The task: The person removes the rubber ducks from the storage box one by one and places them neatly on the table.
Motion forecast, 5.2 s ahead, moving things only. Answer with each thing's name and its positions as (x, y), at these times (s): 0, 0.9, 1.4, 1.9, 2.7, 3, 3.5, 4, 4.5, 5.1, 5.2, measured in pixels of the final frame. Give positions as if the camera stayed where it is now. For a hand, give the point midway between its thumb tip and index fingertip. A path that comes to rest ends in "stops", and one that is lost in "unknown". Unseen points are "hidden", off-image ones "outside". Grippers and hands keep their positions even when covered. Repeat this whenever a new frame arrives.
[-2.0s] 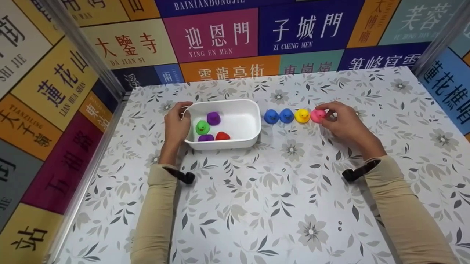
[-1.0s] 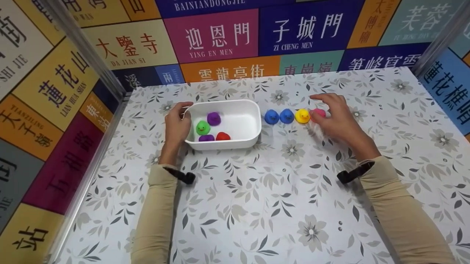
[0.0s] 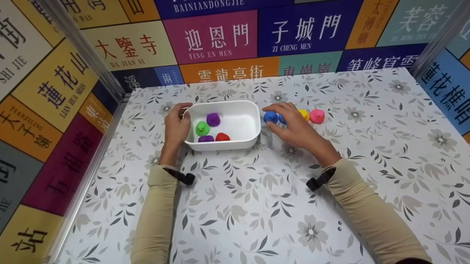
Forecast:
red rubber duck: (222, 137) (222, 137) (222, 137) (222, 137) (221, 135) (221, 135) (222, 123) (228, 123) (242, 123) (256, 122) (258, 122)
right hand: (269, 115) (239, 123) (229, 127) (224, 128) (224, 138) (222, 131) (224, 123) (231, 122) (246, 122) (261, 123) (263, 122)

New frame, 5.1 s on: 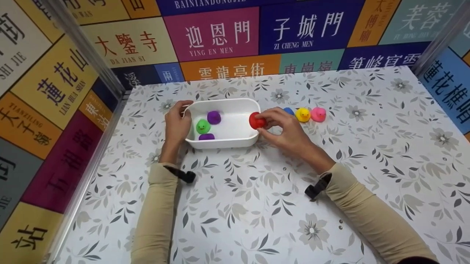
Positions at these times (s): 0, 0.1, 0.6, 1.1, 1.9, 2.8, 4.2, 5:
red rubber duck: (257, 120) (259, 120) (271, 122) (275, 129) stops
right hand: (262, 121) (264, 120) (276, 122) (278, 127) (278, 125) (277, 122) (240, 123) (213, 131)

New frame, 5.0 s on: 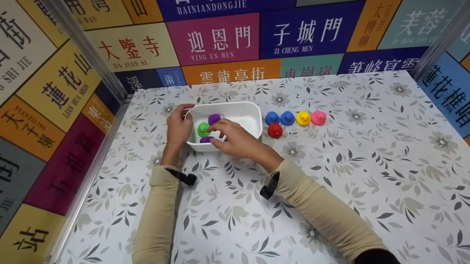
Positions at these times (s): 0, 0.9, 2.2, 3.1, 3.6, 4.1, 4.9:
purple rubber duck: (206, 140) hidden (215, 128) (236, 125) (253, 119) (270, 118) (291, 120)
right hand: (214, 134) (205, 141) (214, 129) (238, 125) (257, 119) (273, 118) (296, 118)

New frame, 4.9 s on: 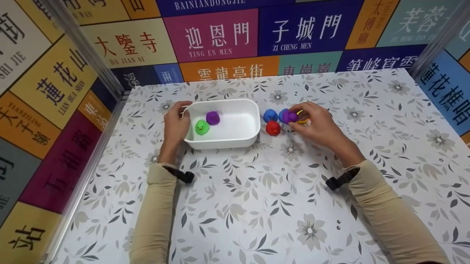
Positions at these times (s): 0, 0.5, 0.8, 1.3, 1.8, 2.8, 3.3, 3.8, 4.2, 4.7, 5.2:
purple rubber duck: (289, 117) (290, 124) (289, 127) stops
right hand: (295, 115) (294, 123) (293, 125) (293, 125) (294, 125) (293, 118) (278, 114) (249, 119) (232, 123) (219, 123) (212, 120)

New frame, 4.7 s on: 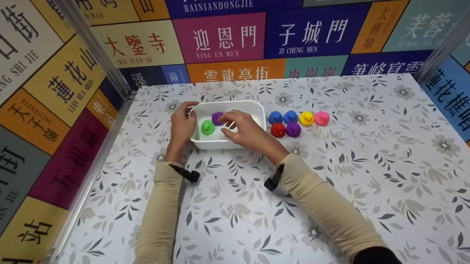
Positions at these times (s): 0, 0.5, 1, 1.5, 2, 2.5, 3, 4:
purple rubber duck: (217, 119) (217, 119) (217, 120) (222, 117) (222, 114) (232, 109) (246, 110) (275, 114)
right hand: (225, 123) (218, 120) (218, 120) (225, 117) (227, 112) (237, 108) (252, 109) (280, 110)

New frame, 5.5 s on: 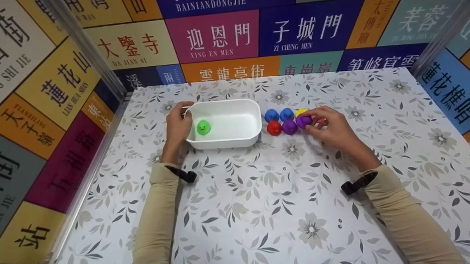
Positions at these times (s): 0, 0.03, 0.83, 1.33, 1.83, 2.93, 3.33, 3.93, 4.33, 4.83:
right hand: (309, 119) (309, 120) (311, 126) (310, 125) (309, 125) (304, 117) (288, 117) (262, 118) (249, 120) (235, 122)

